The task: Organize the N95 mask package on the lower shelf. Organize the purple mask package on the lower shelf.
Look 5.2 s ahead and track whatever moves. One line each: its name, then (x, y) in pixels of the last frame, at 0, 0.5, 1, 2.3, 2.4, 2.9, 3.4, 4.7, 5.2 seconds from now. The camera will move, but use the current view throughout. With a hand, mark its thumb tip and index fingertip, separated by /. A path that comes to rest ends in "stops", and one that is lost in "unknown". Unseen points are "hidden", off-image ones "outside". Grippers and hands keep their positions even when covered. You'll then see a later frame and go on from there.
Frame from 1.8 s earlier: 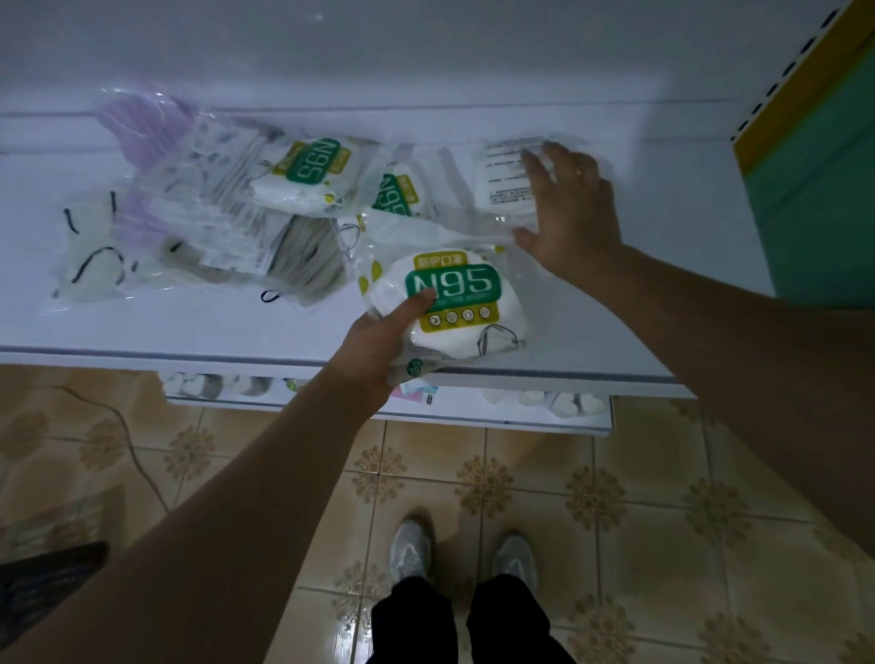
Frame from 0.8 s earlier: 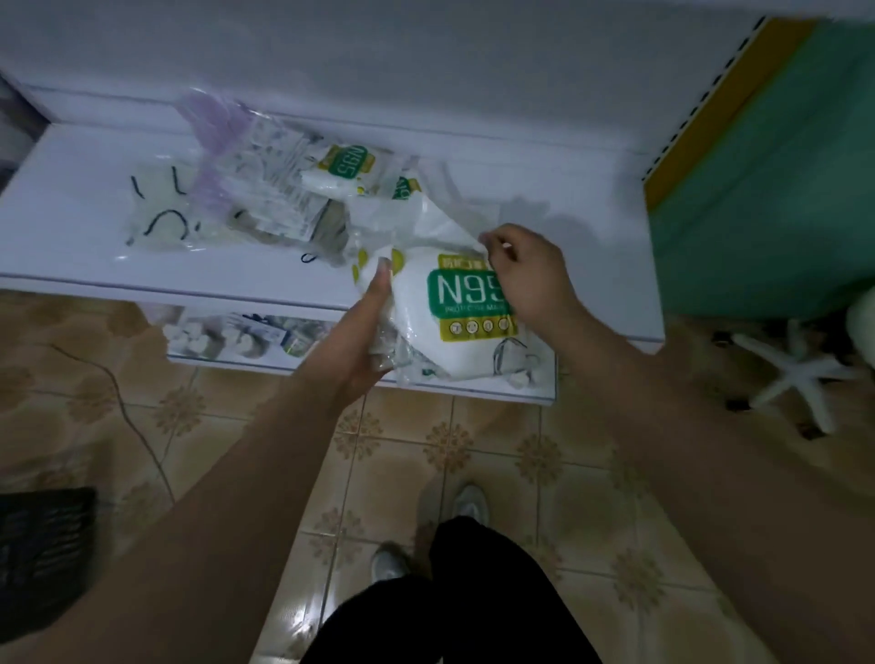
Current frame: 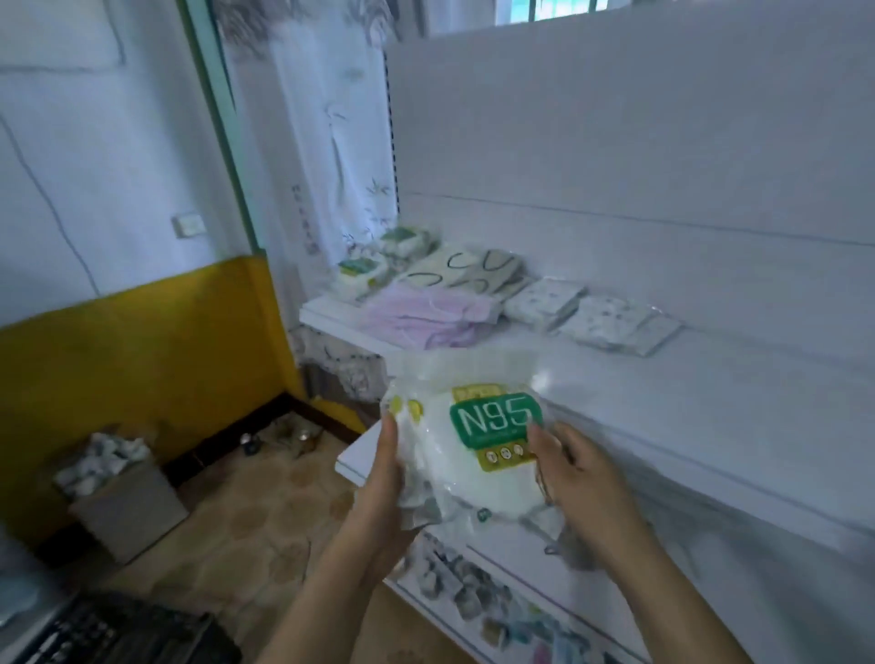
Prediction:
N95 mask package: (407, 445) (375, 240) (317, 210) (356, 247) (356, 245) (356, 245) hidden hidden hidden
N95 mask package: (481, 438) (471, 233) (405, 225) (400, 217) (398, 214) (398, 214) hidden hidden hidden
purple mask packages: (507, 427) (507, 427) (507, 427) (507, 427) (507, 427) (507, 427) (507, 427) (478, 441) (447, 435)
left hand: (400, 415)/(443, 415) (351, 239)/(369, 247) (304, 206)/(316, 217) (355, 244)/(359, 230) (343, 214)/(346, 200) (369, 349)/(377, 357) (441, 438)/(425, 451) (444, 429)/(447, 425) (423, 429)/(438, 437)
right hand: (528, 423)/(518, 439) (498, 218)/(488, 229) (400, 214)/(409, 227) (389, 203)/(416, 205) (387, 180)/(417, 178) (460, 289)/(458, 289) (461, 475)/(485, 489) (464, 436)/(462, 451) (446, 446)/(447, 450)

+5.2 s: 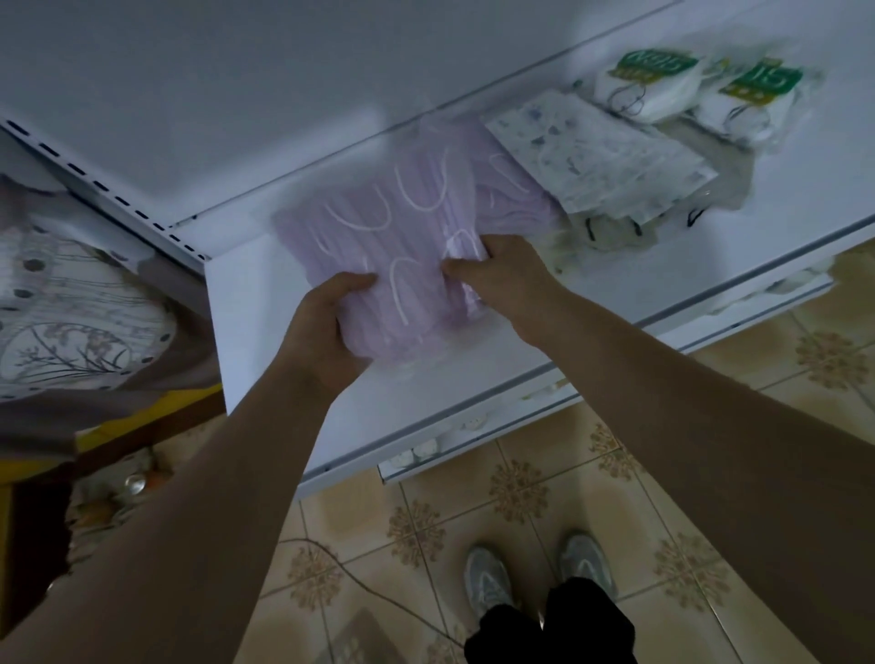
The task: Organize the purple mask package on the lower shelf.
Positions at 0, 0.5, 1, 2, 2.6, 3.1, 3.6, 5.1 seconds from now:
purple mask packages: (396, 253) (388, 267) (335, 331) (398, 299) (386, 288) (389, 305) (366, 314) hidden
left hand: (385, 278)/(403, 268) (348, 289)/(361, 277) (340, 309)/(340, 311) (393, 261)/(418, 266) (385, 286)/(404, 290) (354, 281)/(382, 285) (378, 317)/(364, 311) unknown
right hand: (444, 263)/(449, 268) (419, 265)/(415, 263) (399, 264)/(424, 209) (420, 299)/(425, 311) (413, 372)/(400, 317) (459, 265)/(437, 236) (503, 266)/(518, 213) unknown

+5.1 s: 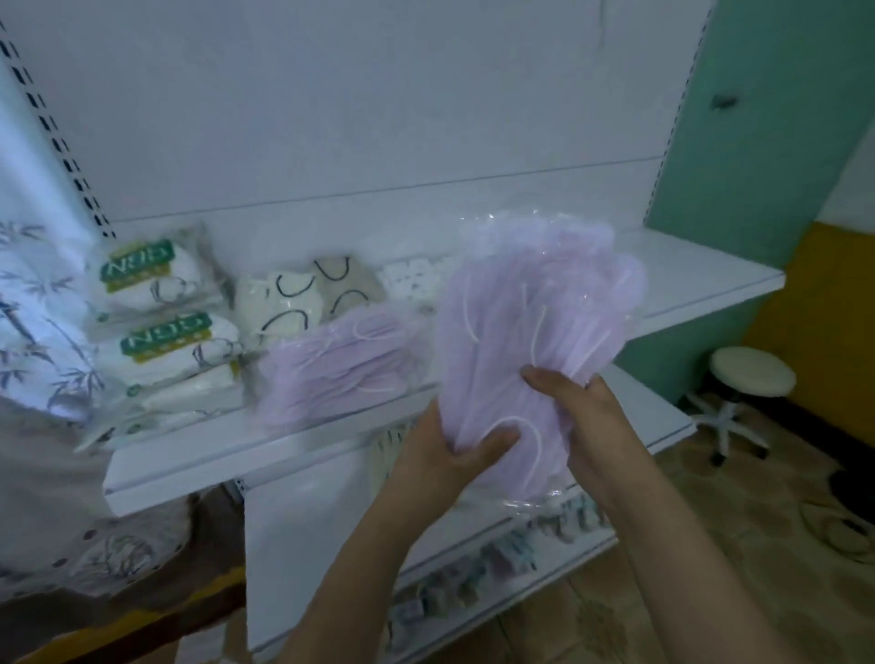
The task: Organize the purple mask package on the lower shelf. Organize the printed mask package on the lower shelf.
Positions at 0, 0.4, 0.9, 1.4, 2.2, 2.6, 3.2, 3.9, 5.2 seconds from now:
purple mask packages: (526, 349) (558, 213) (534, 210) (367, 243) (479, 305) (479, 302) (479, 302) hidden hidden
printed white mask packages: (459, 438) (459, 438) (459, 438) (459, 438) (459, 438) (459, 438) (459, 438) (440, 425) (360, 480)
left hand: (505, 430)/(492, 393) (539, 290)/(520, 268) (519, 262)/(487, 236) (327, 241)/(276, 227) (390, 331)/(364, 313) (495, 302)/(481, 272) (479, 487)/(452, 463) (439, 427)/(438, 446) (369, 487)/(378, 490)
right hand: (518, 378)/(518, 340) (551, 236)/(546, 211) (522, 197)/(518, 196) (428, 212)/(439, 209) (491, 293)/(514, 284) (495, 235)/(504, 210) (530, 433)/(530, 422) (450, 445)/(457, 446) (374, 491)/(373, 480)

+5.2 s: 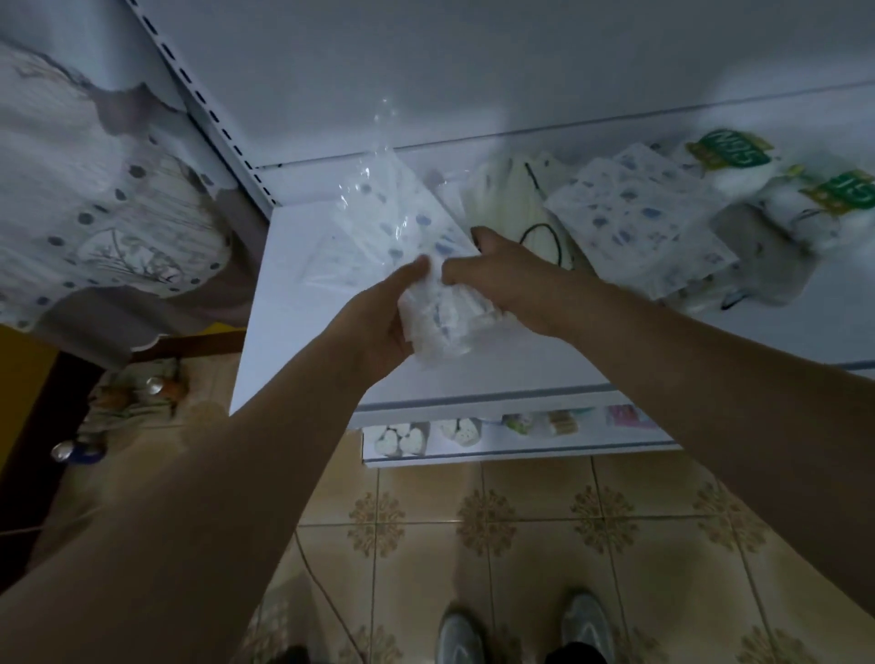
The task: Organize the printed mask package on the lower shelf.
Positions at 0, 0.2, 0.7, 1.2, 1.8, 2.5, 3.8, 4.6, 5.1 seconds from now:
printed white mask packages: (414, 246) (350, 301) (281, 346) (427, 275) (572, 249) (536, 261) (581, 273) hidden hidden
left hand: (424, 263)/(446, 276) (359, 313)/(366, 313) (285, 358)/(276, 337) (432, 278)/(422, 258) (544, 215)/(582, 224) (546, 249)/(531, 243) (587, 275)/(592, 266) unknown
right hand: (432, 273)/(440, 253) (410, 272)/(429, 241) (388, 278)/(388, 276) (506, 271)/(510, 278) (625, 244)/(628, 220) (639, 210)/(663, 207) (648, 238)/(652, 256) unknown

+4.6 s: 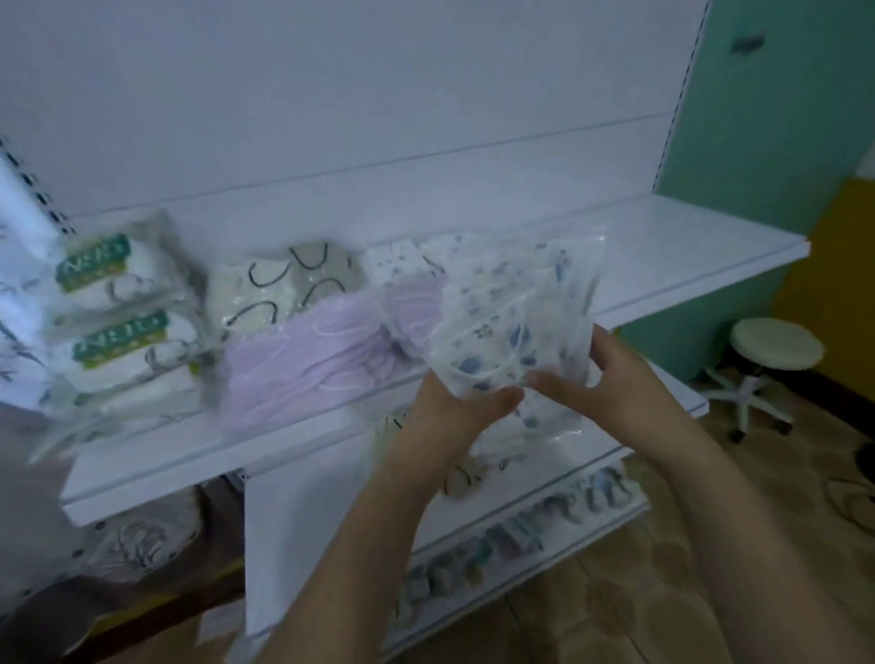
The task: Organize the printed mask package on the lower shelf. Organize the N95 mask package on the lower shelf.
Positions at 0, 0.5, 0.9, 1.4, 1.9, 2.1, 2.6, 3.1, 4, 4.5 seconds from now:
N95 mask package: (477, 389) (477, 389) (477, 389) (477, 389) (477, 389) (477, 389) (477, 389) (477, 389) (503, 448) (527, 459)
printed white mask packages: (517, 329) (515, 178) (450, 233) (478, 208) stops
left hand: (523, 393)/(510, 357) (448, 183)/(447, 192) (465, 239)/(435, 229) (499, 211)/(471, 198) (557, 396)/(536, 384) (554, 442)/(523, 439) (512, 466)/(496, 461) (521, 411)/(527, 419) (498, 437)/(498, 440) (545, 481)/(513, 483)
right hand: (527, 373)/(539, 321) (519, 140)/(513, 157) (446, 210)/(460, 225) (487, 163)/(495, 133) (557, 325)/(537, 310) (552, 394)/(542, 377) (519, 423)/(517, 378) (535, 416)/(537, 387) (539, 430)/(520, 432) (542, 449)/(520, 430)

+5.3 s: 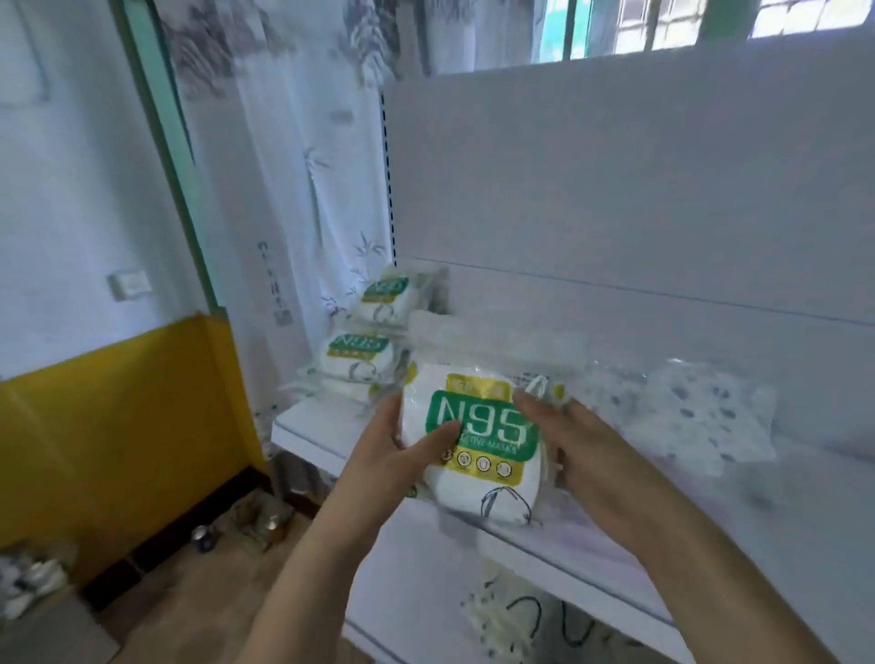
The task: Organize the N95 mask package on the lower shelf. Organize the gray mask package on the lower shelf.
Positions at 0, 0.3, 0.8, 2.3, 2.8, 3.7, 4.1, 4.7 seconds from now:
N95 mask package: (479, 435) (389, 325) (319, 318) (326, 240) hidden hidden hidden hidden
N95 mask package: hidden hidden (367, 329) (294, 298) hidden hidden hidden hidden
gray mask packages: (594, 649) (594, 649) (594, 649) (594, 649) (594, 649) outside outside (589, 653)
left hand: (453, 424)/(442, 395) (369, 310)/(364, 310) (303, 298)/(295, 305) (399, 232)/(404, 201) outside outside outside/(579, 636) (595, 656)/(602, 652)
right hand: (512, 398)/(500, 396) (440, 274)/(425, 296) (377, 304)/(385, 333) (411, 216)/(453, 203) outside outside outside outside

